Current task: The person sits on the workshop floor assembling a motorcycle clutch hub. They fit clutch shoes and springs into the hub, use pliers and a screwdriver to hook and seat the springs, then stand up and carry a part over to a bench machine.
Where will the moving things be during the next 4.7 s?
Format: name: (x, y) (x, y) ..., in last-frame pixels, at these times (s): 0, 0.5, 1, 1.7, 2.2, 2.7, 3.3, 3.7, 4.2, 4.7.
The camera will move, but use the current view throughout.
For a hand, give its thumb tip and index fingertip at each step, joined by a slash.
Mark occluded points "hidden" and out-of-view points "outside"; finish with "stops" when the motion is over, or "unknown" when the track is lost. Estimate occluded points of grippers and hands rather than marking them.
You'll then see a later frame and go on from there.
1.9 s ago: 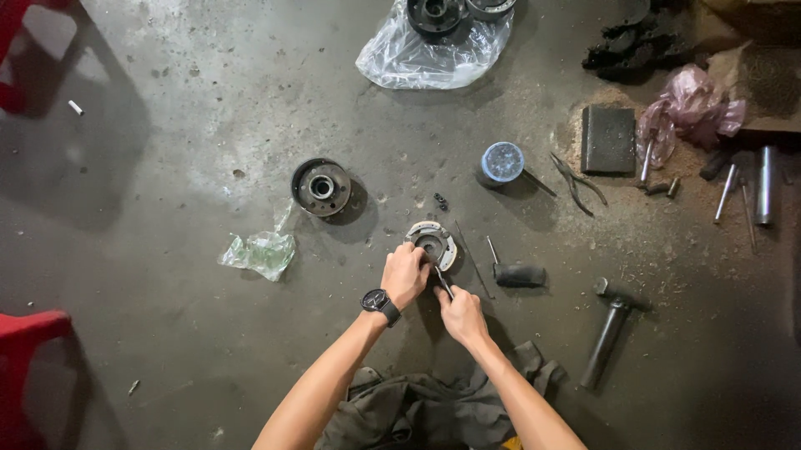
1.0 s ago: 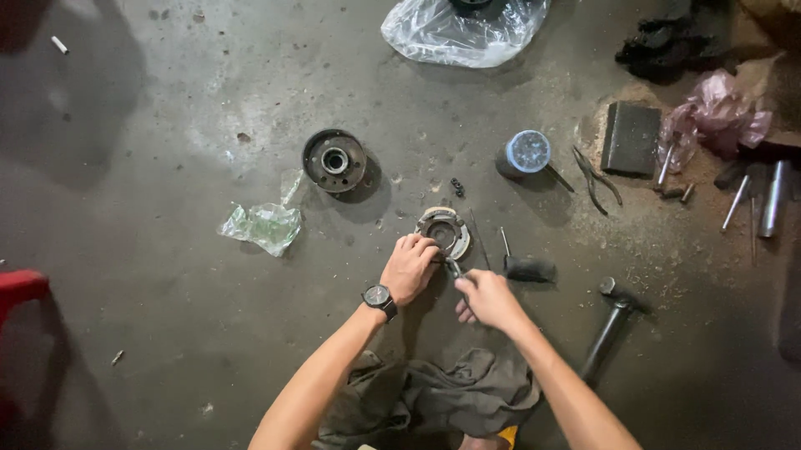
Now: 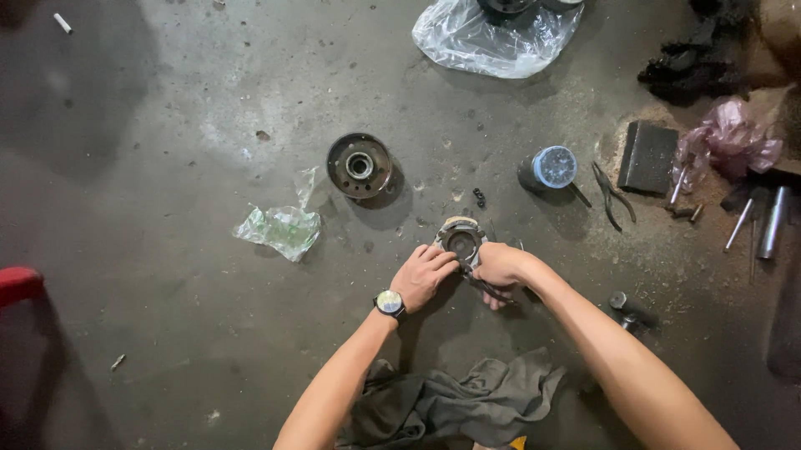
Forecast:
slip-joint pliers: (481, 283) (483, 281) (481, 279) (480, 281) (501, 252) (499, 257) (496, 224) (449, 239) stops
left hand: (441, 277)/(455, 263) (442, 276)/(456, 263) (443, 278)/(458, 263) (446, 282)/(459, 266) (418, 216)/(423, 205) (437, 197)/(441, 192) (439, 211)/(441, 206) (439, 229)/(437, 225) (447, 238)/(444, 232) (446, 239)/(441, 232)
right hand: (475, 273)/(483, 287) (478, 270)/(486, 282) (481, 268)/(484, 281) (480, 276)/(488, 290) (489, 265)/(494, 269) (489, 268)/(482, 276) (498, 239)/(486, 249) (454, 248)/(448, 263) (458, 249)/(460, 266) (452, 253)/(457, 264)

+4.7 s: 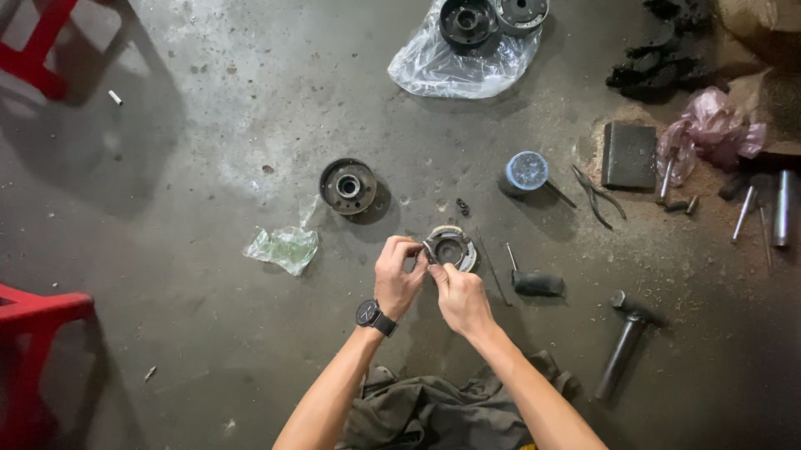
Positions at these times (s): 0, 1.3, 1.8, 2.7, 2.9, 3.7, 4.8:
slip-joint pliers: (431, 255) (525, 259) (503, 282) (459, 284) stops
left hand: (424, 253)/(418, 247) (469, 264)/(432, 219) (449, 280)/(455, 222) (433, 279)/(452, 225) (393, 238)/(388, 228) (434, 259)/(432, 255) (447, 282)/(445, 264)
right hand: (433, 267)/(442, 278) (508, 262)/(501, 273) (490, 288)/(486, 292) (452, 293)/(464, 305) (455, 286)/(466, 302) (453, 292)/(462, 302) (456, 293)/(464, 305)

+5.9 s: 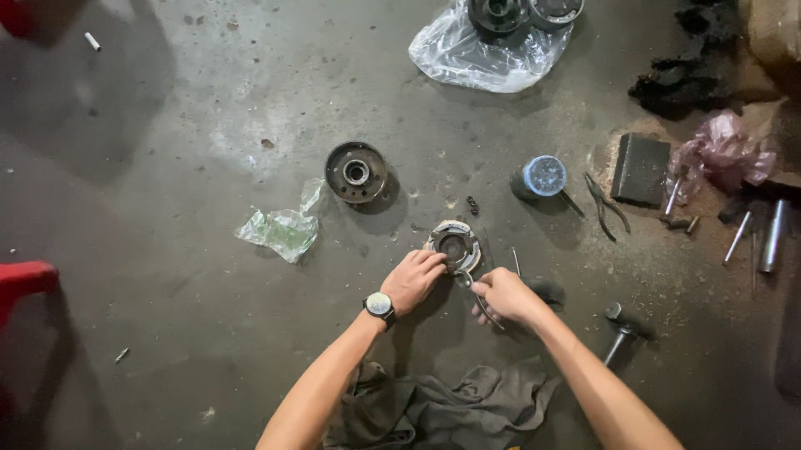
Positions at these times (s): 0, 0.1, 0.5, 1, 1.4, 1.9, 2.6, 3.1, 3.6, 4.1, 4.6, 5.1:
slip-joint pliers: (477, 296) (477, 294) (467, 283) (468, 283) (468, 280) (477, 279) (522, 272) (590, 263) (657, 136) stops
can with blue lid: (542, 177) (542, 177) (542, 177) (542, 177) (542, 177) (542, 177) (542, 177) (542, 177) (542, 177) (516, 130) (482, 124) (482, 124)
black-handled hook tool: (543, 291) (543, 291) (543, 291) (543, 291) (543, 291) (543, 291) (543, 291) (543, 291) (543, 291) (543, 291) (547, 277) (594, 163)
needle-nose pliers: (603, 205) (603, 205) (603, 205) (603, 205) (603, 205) (603, 205) (603, 205) (603, 205) (603, 205) (603, 205) (603, 205) (608, 167)
left hand: (434, 281)/(443, 267) (432, 281)/(444, 267) (435, 283)/(447, 268) (436, 284)/(448, 269) (436, 284)/(449, 268) (440, 282)/(454, 267) (424, 277)/(433, 259) (417, 279)/(423, 265) (417, 271)/(423, 255) (432, 254)/(437, 240) (449, 247)/(455, 234) (448, 246)/(455, 231)
right hand: (474, 285)/(474, 296) (474, 281)/(474, 292) (470, 273)/(475, 286) (472, 271)/(476, 286) (473, 272)/(478, 287) (477, 274)/(480, 288) (496, 269)/(498, 260) (547, 265)/(548, 263) (561, 188)/(569, 188) (499, 151)/(547, 114) (523, 289)/(537, 241) (598, 172)/(623, 163)

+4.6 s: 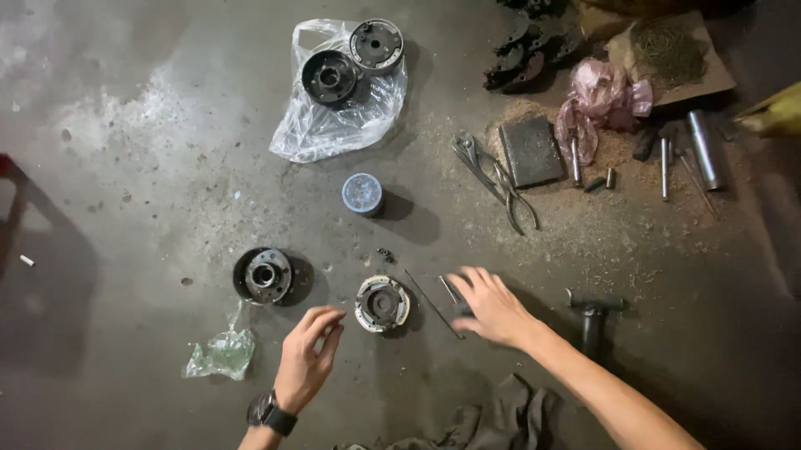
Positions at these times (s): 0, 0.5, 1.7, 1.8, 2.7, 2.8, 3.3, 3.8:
black-handled hook tool: (466, 307) (468, 178) stops
metal hammer: (593, 325) (593, 325) (593, 325) (593, 325) (579, 316) (550, 298) (399, 148) (353, 163)
needle-nose pliers: (512, 198) (492, 169) (475, 148) stops
left hand: (341, 329)/(341, 315) (325, 336)/(325, 319) (337, 331)/(339, 316) (336, 329)/(335, 314) (346, 333)/(346, 317) (337, 332)/(338, 316) (297, 352)/(297, 340) (248, 359)/(246, 344)
right hand: (456, 326)/(449, 273) (482, 181)/(499, 162) (430, 281)/(443, 279) (468, 218)/(474, 221) (569, 332)/(586, 325) (540, 318)/(556, 302) (412, 173)/(420, 158) (425, 271)/(425, 255)

